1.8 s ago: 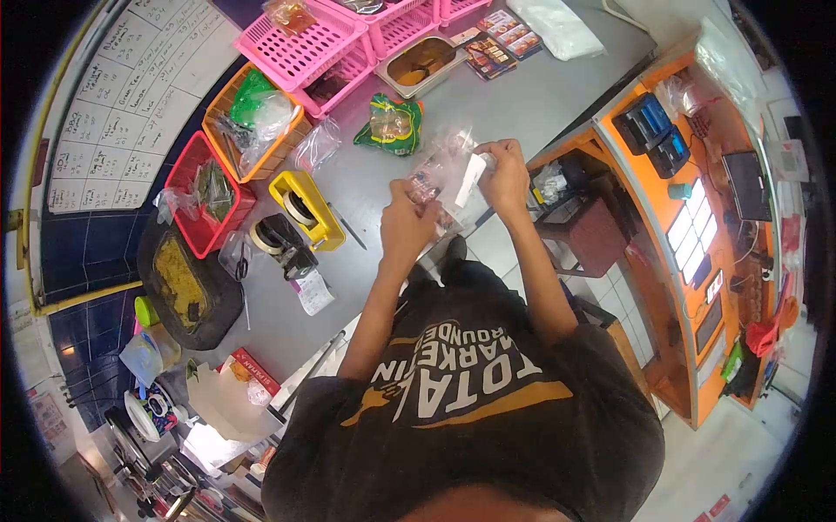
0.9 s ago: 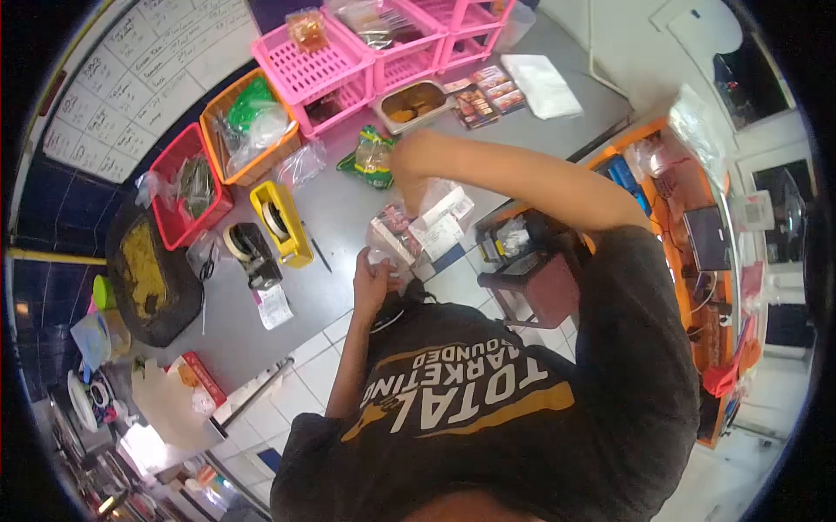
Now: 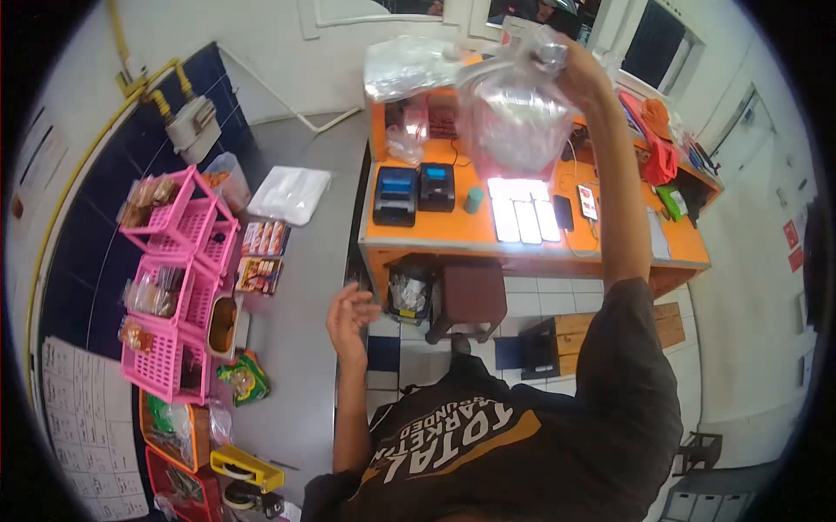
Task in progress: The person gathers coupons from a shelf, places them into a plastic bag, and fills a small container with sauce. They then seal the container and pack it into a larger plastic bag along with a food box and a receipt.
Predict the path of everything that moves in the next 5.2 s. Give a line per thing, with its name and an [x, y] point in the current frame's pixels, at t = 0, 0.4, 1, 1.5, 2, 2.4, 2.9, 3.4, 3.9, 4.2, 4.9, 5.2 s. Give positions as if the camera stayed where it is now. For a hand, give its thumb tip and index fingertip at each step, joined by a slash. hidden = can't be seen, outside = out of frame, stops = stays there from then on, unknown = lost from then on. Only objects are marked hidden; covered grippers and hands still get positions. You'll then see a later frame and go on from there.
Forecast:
clear plastic bag with food box and receipt: [515, 115] [575, 70] [556, 69] hidden hidden hidden hidden hidden hidden hidden hidden hidden
green seasoning packet: [244, 378] [244, 378] [244, 378] [244, 378] [244, 378] [244, 378] [244, 378] [244, 378] [255, 401] [243, 410] [243, 426] [244, 426]
left hand: [344, 300]/[355, 285] [419, 277]/[423, 278] [419, 319]/[415, 311] outside outside outside outside unknown
right hand: [532, 44]/[522, 43] [601, 33]/[591, 32] [551, 55]/[552, 51] [359, 336]/[352, 336] [303, 506]/[295, 494] [322, 518]/[319, 504] [331, 513]/[328, 506] [296, 478]/[300, 472] [244, 392]/[240, 387] [223, 393]/[218, 390] [220, 412]/[220, 409] [222, 413]/[219, 409]

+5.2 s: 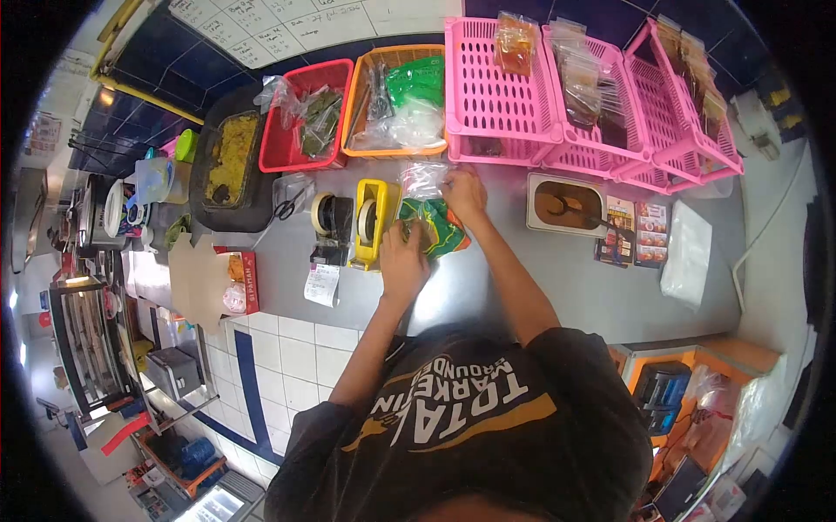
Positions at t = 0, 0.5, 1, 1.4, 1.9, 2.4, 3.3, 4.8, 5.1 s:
small clear zip bag: hidden [423, 181] [434, 191] [433, 255] [401, 371] [399, 371] [390, 352] [559, 285] [547, 251]
left hand: [417, 252]/[418, 224] [418, 221]/[419, 203] [423, 192]/[424, 190] [427, 275]/[425, 280] [397, 386]/[401, 391] [385, 382]/[380, 387] [368, 363]/[362, 356] [576, 285]/[596, 261] [562, 253]/[567, 228]
right hand: [443, 187]/[447, 180] [442, 184]/[444, 185] [461, 198]/[471, 202] [468, 267]/[481, 264] [398, 375]/[403, 371] [402, 379]/[411, 379] [393, 363]/[399, 359] [570, 263]/[560, 254] [614, 235]/[607, 236]

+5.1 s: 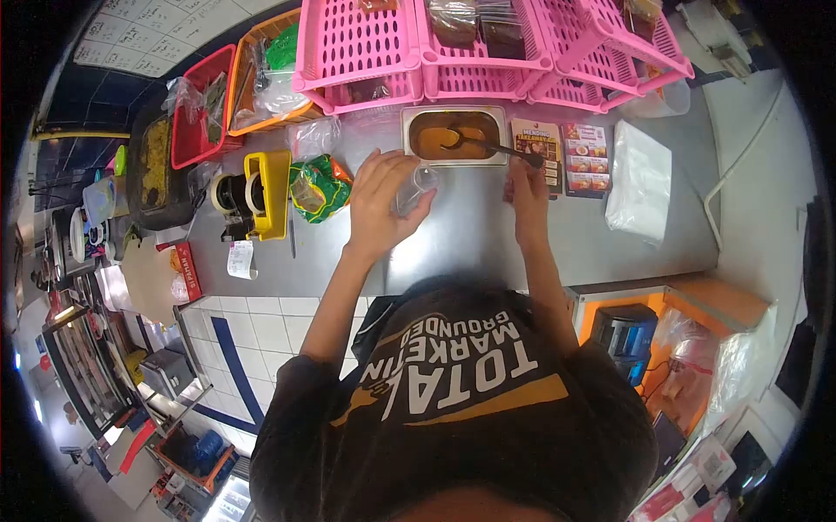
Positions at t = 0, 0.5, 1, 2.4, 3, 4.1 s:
small clear zip bag: [415, 191] [383, 176] [379, 163] [426, 124] [429, 127] [399, 119]
black sauce ladle: [487, 145] [480, 148] [477, 145] [507, 111] [490, 132] [468, 145]
left hand: [426, 191]/[419, 161] [398, 179]/[381, 151] [395, 166]/[378, 140] [442, 134]/[424, 107] [446, 131]/[426, 105] [411, 131]/[391, 107]
right hand: [515, 162]/[509, 163] [499, 150]/[495, 146] [526, 144]/[512, 146] [586, 117]/[564, 113] [552, 147]/[541, 141] [499, 146]/[489, 144]

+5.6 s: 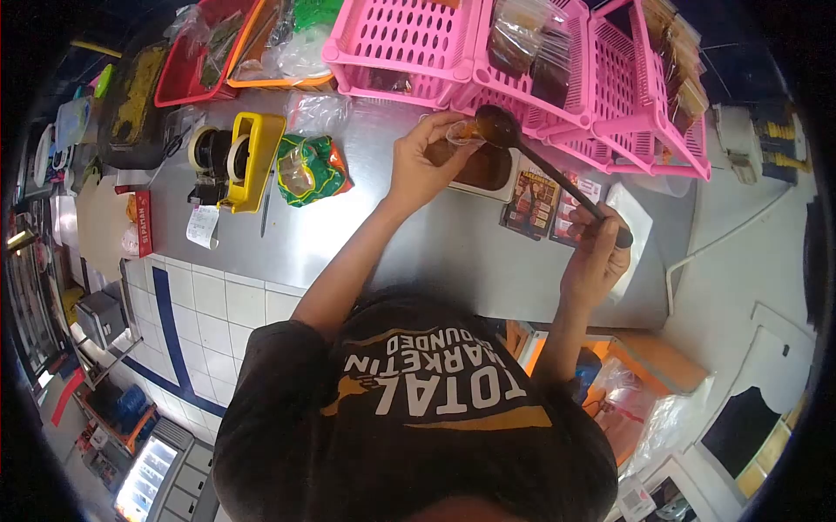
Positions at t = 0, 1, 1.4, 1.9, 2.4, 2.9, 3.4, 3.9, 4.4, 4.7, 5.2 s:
small clear zip bag: [462, 134] [472, 151] [470, 155] [487, 141] [510, 126] [475, 149] [305, 207] [141, 274] [112, 252] [123, 234] [131, 225]
black sauce ladle: [549, 170] [501, 164] stops
left hand: [476, 147]/[464, 119] [477, 167]/[475, 134] [465, 146]/[469, 147] [476, 127]/[476, 118] [508, 124]/[510, 119] [464, 158]/[475, 148] [275, 251]/[273, 244] [121, 296]/[117, 293] [101, 271]/[102, 268] [112, 245]/[113, 243] [122, 234]/[119, 230]
right hand: [614, 224]/[597, 207] [490, 161]/[480, 157] [490, 155]/[485, 154] [501, 138]/[514, 142] [546, 131]/[551, 112] [543, 147]/[535, 143] [314, 228]/[315, 218] [119, 286]/[120, 281] [99, 248]/[99, 244] [143, 202]/[142, 191] [269, 149]/[280, 136]

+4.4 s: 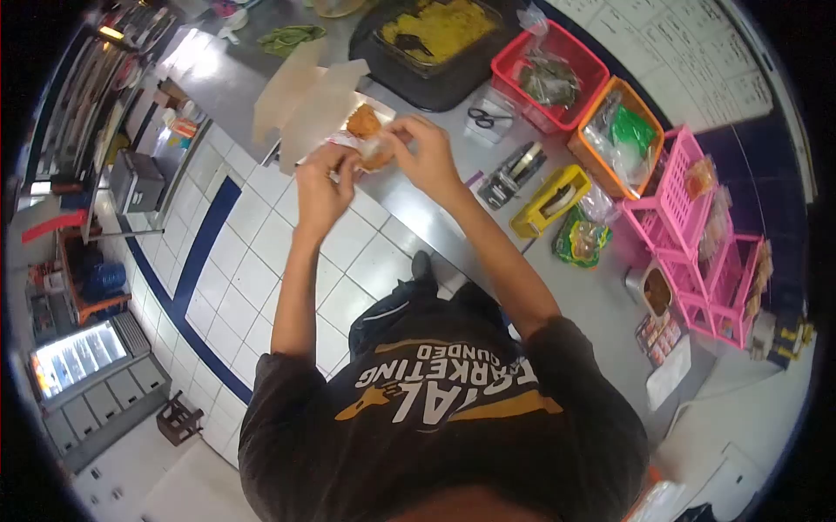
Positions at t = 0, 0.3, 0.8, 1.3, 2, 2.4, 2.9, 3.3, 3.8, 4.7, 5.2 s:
small clear zip bag: [370, 151] [357, 138] [369, 138] [369, 140] [369, 140] [369, 140] [369, 140] [369, 140] [369, 140] [369, 140] hidden
small clear zip bag: hidden hidden hidden hidden [630, 241] [608, 268] [557, 315] [557, 316] [571, 284] [661, 326] [671, 320]
left hand: [352, 159]/[355, 157] [349, 138]/[349, 137] [368, 140]/[363, 132] [492, 192]/[502, 179] [576, 243]/[579, 234] [591, 273]/[589, 278] [561, 307]/[556, 311] [560, 307]/[552, 311] [566, 283]/[568, 274] [657, 334]/[650, 330] [665, 315]/[673, 311]
right hand: [387, 135]/[387, 130] [489, 156]/[491, 144] [609, 224]/[615, 221] [607, 221]/[604, 220] [633, 250]/[634, 252] [623, 277]/[627, 276] [560, 318]/[562, 304] [567, 314]/[568, 307] [576, 292]/[584, 291] [669, 322]/[673, 319] [681, 309]/[687, 316]

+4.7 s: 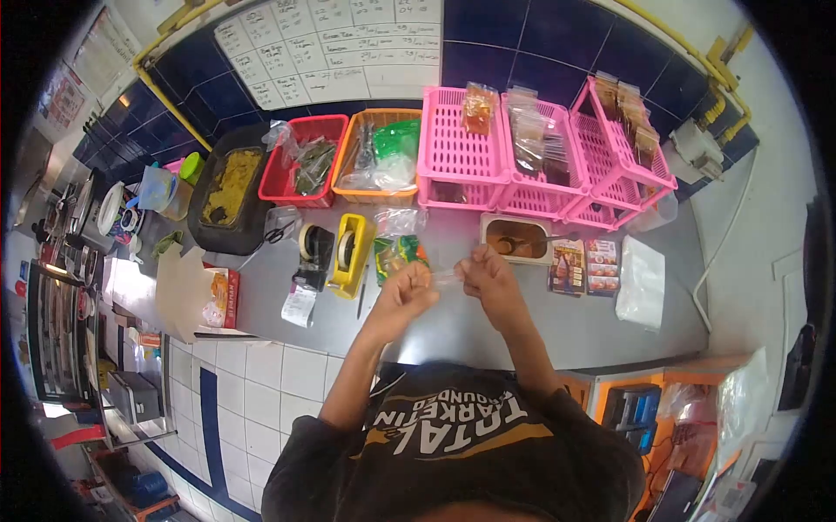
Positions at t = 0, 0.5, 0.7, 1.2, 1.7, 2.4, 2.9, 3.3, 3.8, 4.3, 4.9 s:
small clear zip bag: [447, 278] [494, 257] [498, 265] [493, 258] [486, 251] [524, 254] [483, 261] [492, 239] [502, 227] [482, 239] [504, 259]
black sauce ladle: [526, 243] [526, 243] [526, 243] [526, 243] [552, 247] [550, 256] [544, 247] [553, 229] [567, 217] [534, 239] [550, 221]
left hand: [438, 290]/[424, 293] [484, 258]/[479, 248] [506, 271]/[508, 238] [495, 261]/[498, 238] [495, 250]/[494, 244] [532, 258]/[532, 245] [491, 266]/[488, 252] [501, 243]/[495, 220] [513, 232]/[505, 210] [494, 246]/[484, 221] [514, 267]/[513, 235]
right hand: [463, 266]/[471, 257] [500, 237]/[514, 235] [494, 257]/[495, 251] [548, 257]/[553, 253] [567, 244]/[566, 241] [584, 260]/[574, 260] [577, 250]/[570, 250] [595, 236]/[585, 235] [609, 224]/[599, 222] [560, 235]/[555, 240] [523, 262]/[523, 248]

